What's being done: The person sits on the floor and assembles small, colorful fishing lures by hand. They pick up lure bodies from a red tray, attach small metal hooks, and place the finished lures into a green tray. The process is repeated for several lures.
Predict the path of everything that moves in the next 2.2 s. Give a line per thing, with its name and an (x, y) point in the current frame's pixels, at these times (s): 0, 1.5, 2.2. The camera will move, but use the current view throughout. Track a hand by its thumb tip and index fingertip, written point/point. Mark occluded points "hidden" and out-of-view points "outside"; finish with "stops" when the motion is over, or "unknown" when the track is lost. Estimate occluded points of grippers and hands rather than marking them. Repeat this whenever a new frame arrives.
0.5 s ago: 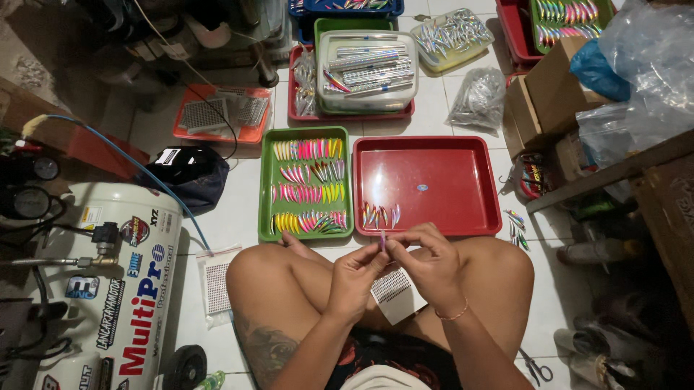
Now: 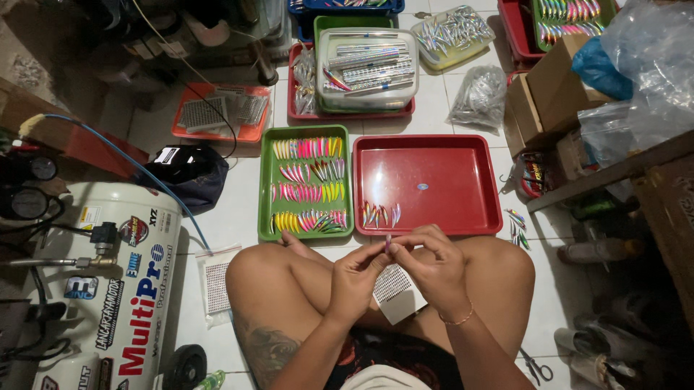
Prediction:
small pink-purple fishing lure: (388, 245) (387, 244) (397, 215)
left hand: (391, 255)/(391, 240) (387, 258)/(397, 254) (305, 212)/(301, 211)
right hand: (391, 245)/(394, 243) (398, 249)/(397, 241) (397, 214)/(406, 216)

